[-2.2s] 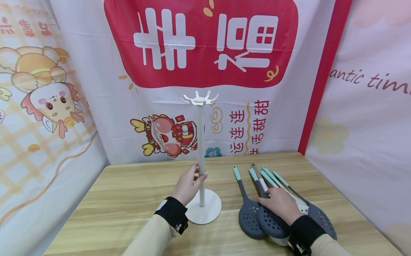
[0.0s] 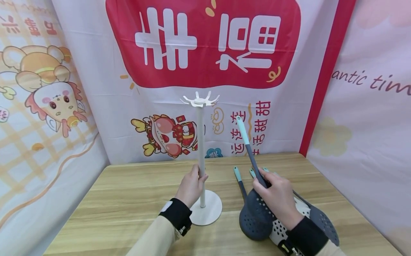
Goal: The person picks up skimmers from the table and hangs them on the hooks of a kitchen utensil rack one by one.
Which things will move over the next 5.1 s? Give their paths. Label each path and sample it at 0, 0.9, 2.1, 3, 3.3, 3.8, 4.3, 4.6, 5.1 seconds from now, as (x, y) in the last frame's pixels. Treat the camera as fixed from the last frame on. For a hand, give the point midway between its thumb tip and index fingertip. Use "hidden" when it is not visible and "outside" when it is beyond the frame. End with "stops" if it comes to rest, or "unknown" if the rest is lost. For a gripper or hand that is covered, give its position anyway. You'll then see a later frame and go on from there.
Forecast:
dark gray oval skimmer with mint handle: (256, 171) (241, 161) (240, 167) (238, 167) (239, 167) (237, 168) (233, 168) stops
right hand: (254, 173) (243, 178) (240, 181) (239, 182) (239, 181) (238, 181) (234, 182) stops

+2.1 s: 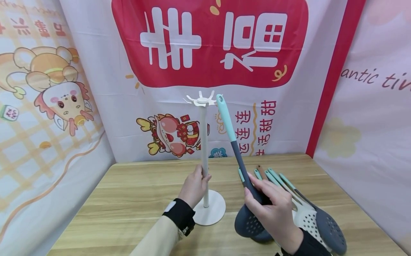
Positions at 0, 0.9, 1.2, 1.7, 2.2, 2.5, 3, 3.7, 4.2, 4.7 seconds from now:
dark gray oval skimmer with mint handle: (243, 167) (241, 168) (242, 168) (240, 169) (237, 168) (236, 168) (235, 168) (230, 163) (226, 161) (224, 157)
right hand: (243, 182) (242, 182) (243, 182) (241, 182) (237, 182) (236, 182) (236, 182) (230, 181) (224, 179) (221, 178)

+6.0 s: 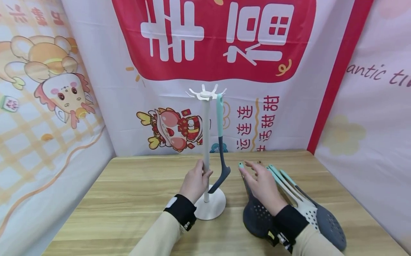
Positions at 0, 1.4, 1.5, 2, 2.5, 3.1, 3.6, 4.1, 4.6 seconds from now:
dark gray round skimmer with mint handle: (250, 196) (250, 197) (250, 196) (254, 189) (252, 168) (242, 156) (231, 158) (228, 164) (227, 165)
right hand: (240, 164) (246, 196) (246, 195) (251, 187) (250, 170) (242, 171) (234, 179) (231, 183) (230, 185)

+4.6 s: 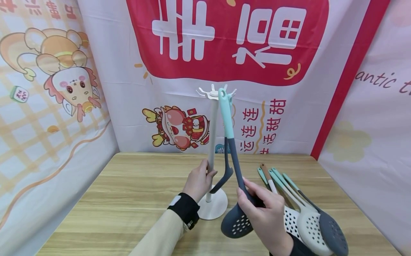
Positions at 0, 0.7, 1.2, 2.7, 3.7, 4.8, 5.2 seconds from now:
dark gray round skimmer with mint handle: (237, 166) (236, 167) (233, 169) (225, 163) (222, 156) stops
right hand: (237, 186) (237, 187) (234, 187) (223, 183) (220, 178) (242, 173) (256, 173)

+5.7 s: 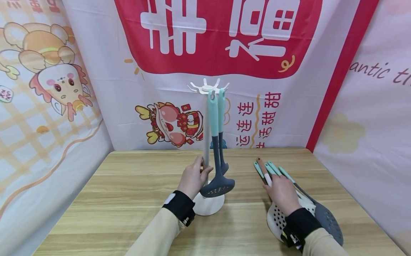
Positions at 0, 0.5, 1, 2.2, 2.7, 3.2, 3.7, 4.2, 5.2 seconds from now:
white skimmer with wooden handle: (274, 193) (274, 193) (274, 193) (273, 186) (268, 178) (265, 169) (264, 154) (250, 154) (246, 161)
right hand: (265, 182) (268, 191) (268, 192) (264, 180) (261, 172) (260, 168) (261, 164) (250, 169) (246, 174)

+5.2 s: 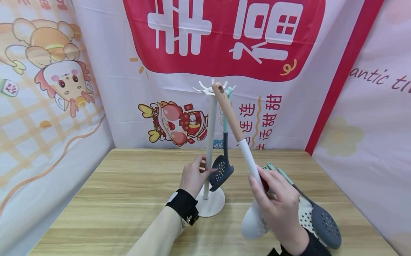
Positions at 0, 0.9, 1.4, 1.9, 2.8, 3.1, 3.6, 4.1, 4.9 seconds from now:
white skimmer with wooden handle: (250, 161) (244, 159) (237, 156) (232, 152) (225, 148) (223, 147) stops
right hand: (250, 173) (243, 174) (236, 174) (228, 172) (220, 172) (220, 172) (233, 168) (253, 170) (269, 188)

